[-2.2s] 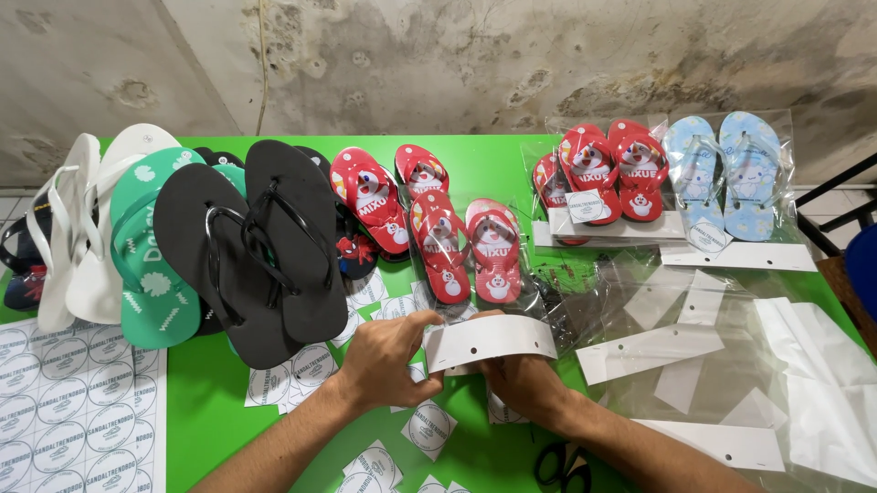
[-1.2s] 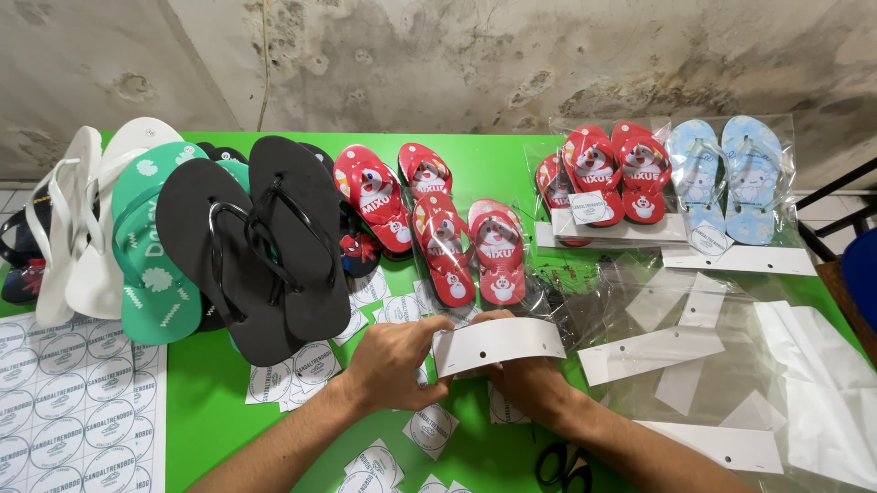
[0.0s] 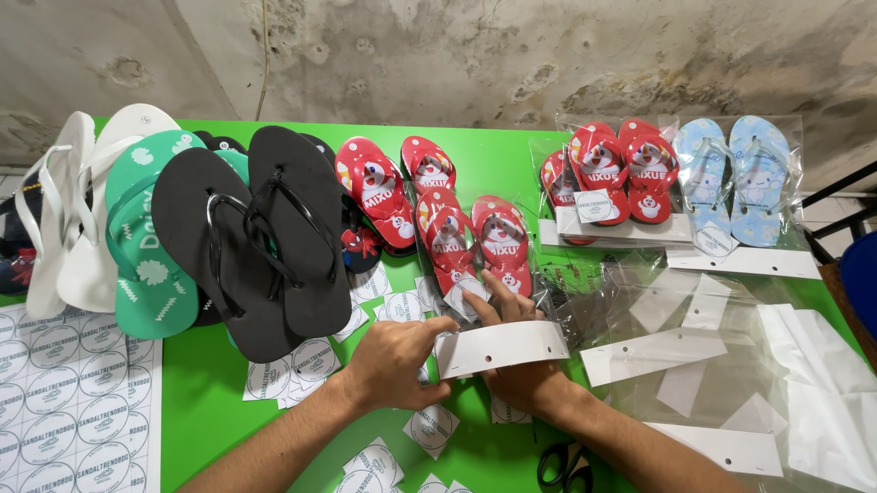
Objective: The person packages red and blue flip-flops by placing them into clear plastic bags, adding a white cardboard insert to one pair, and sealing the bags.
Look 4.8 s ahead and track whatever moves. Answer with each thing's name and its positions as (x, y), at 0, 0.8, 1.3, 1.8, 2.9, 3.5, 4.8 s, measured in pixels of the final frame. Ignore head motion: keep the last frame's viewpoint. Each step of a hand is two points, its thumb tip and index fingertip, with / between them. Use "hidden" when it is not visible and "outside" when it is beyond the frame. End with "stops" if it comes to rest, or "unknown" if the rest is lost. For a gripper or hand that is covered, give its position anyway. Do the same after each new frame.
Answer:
small white paper label: (466, 297) (455, 288) stops
left hand: (443, 378)/(451, 331) (444, 378)/(450, 333) (443, 377)/(450, 332) (435, 381)/(448, 331) (421, 315)/(410, 293) (417, 313)/(407, 285) (416, 302)/(407, 287)
right hand: (482, 351)/(469, 295) (472, 346)/(456, 301) (476, 346)/(459, 299) (468, 349)/(468, 293) (527, 421)/(518, 438) (533, 301)/(544, 320) outside

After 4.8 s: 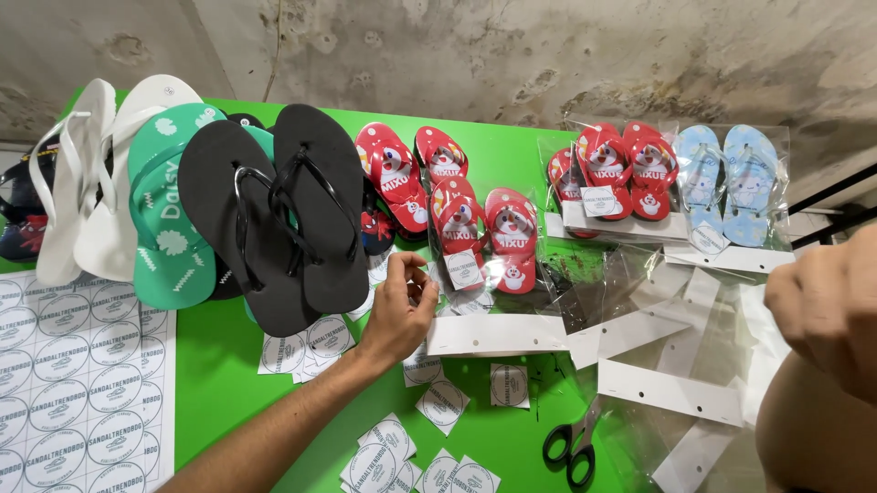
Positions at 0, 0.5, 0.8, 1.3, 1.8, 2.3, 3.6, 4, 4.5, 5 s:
red flip-flops in clear plastic bag: (489, 263) (490, 265) (490, 269) (488, 269) (497, 267) (504, 272) (515, 266) (515, 271) stops
small white paper label: (463, 268) (463, 268) (463, 268) (463, 268) (471, 271) (475, 278) (493, 279) (488, 281) (490, 286) (491, 291)
left hand: (434, 283)/(425, 269) (424, 281)/(422, 263) (422, 286)/(420, 267) (424, 284)/(420, 264) (430, 290)/(424, 266) (436, 289)/(430, 263) (462, 301)/(455, 291) (459, 294)/(461, 278) (459, 308)/(446, 264) (453, 325)/(453, 282)
right hand: outside (574, 286)/(566, 275) (559, 272)/(553, 251) (543, 265)/(545, 248) (563, 261)/(567, 251) (578, 294)/(581, 277) (575, 321)/(588, 300) (582, 313)/(580, 311) (597, 323)/(582, 324) (584, 328)/(585, 316)

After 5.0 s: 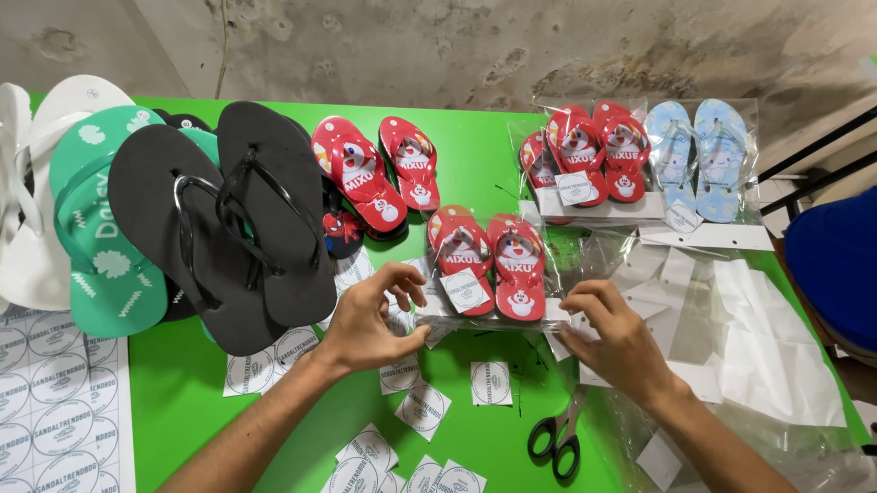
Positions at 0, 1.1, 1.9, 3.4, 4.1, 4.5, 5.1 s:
red flip-flops in clear plastic bag: (489, 270) (485, 276) (485, 274) (551, 251) (712, 141) (700, 143) (712, 141)
small white paper label: (465, 289) (457, 305) (455, 298) (550, 293) (692, 162) (685, 164) (693, 162)
left hand: (426, 328)/(423, 284) (423, 307)/(405, 300) (419, 297)/(415, 303) (429, 303)/(425, 322) (451, 354)/(440, 353) (475, 425)/(468, 377) outside/(483, 387)
right hand: (562, 319)/(562, 307) (559, 324)/(565, 314) (560, 319)/(565, 289) (628, 297)/(613, 280) (746, 173)/(755, 172) (731, 183)/(751, 186) (562, 270)/(558, 235)

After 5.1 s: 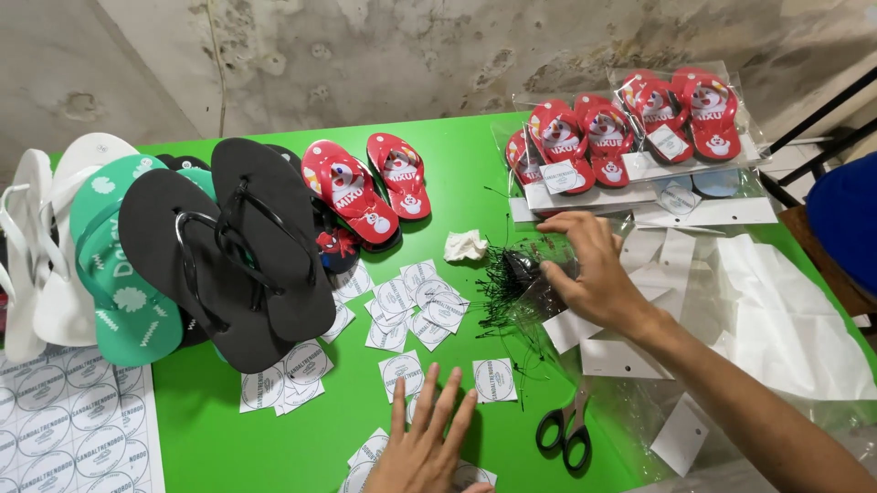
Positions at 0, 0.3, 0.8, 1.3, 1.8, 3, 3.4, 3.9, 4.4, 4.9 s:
pair of red flip-flops: (370, 185) (370, 185) (370, 185) (370, 185) (370, 185) (373, 174) (431, 284) (427, 348) stops
crumpled white tissue: (465, 245) (465, 245) (460, 241) (467, 236) (476, 224) (475, 224) (487, 214) (484, 222) (474, 230) (471, 239)
pile of white paper labels: (391, 468) (387, 454) (350, 398) (341, 395) (361, 403) (331, 389) stops
small white paper label: (495, 379) (495, 379) (495, 379) (436, 388) (415, 392) (414, 383) (414, 383) hidden hidden hidden
left hand: outside/(473, 388) (484, 463)/(455, 376) (472, 427)/(480, 363) (459, 412)/(443, 382) (445, 363)/(423, 353) (371, 153)/(378, 154) (437, 263)/(434, 250) (439, 336)/(428, 325) (433, 335)/(437, 320) (441, 347)/(453, 329)
right hand: (545, 266)/(538, 231) (505, 286)/(483, 265) (478, 274)/(458, 254) (487, 268)/(464, 250) (498, 242)/(484, 217) (503, 238)/(485, 219) (512, 236)/(498, 211) (502, 241)/(492, 215) (487, 247)/(483, 223) (486, 250)/(477, 235)

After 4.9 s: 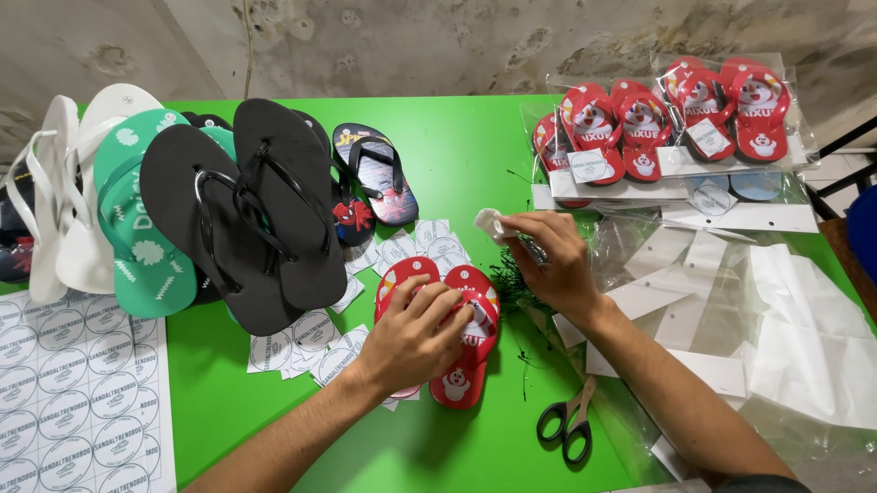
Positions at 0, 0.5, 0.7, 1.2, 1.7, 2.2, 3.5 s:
crumpled white tissue: (492, 223) (461, 277) (461, 278) (461, 279) (479, 286) (473, 275) (452, 283)
left hand: (453, 328)/(467, 311) (472, 356)/(456, 356) (470, 354)/(456, 354) (471, 360)/(454, 355) (474, 418)/(457, 349) (476, 417)/(455, 352) (471, 401)/(463, 354)
right hand: (507, 235)/(499, 218) (476, 282)/(462, 270) (478, 285)/(465, 273) (475, 286)/(463, 279) (490, 304)/(488, 299) (480, 280)/(473, 275) (472, 293)/(447, 281)

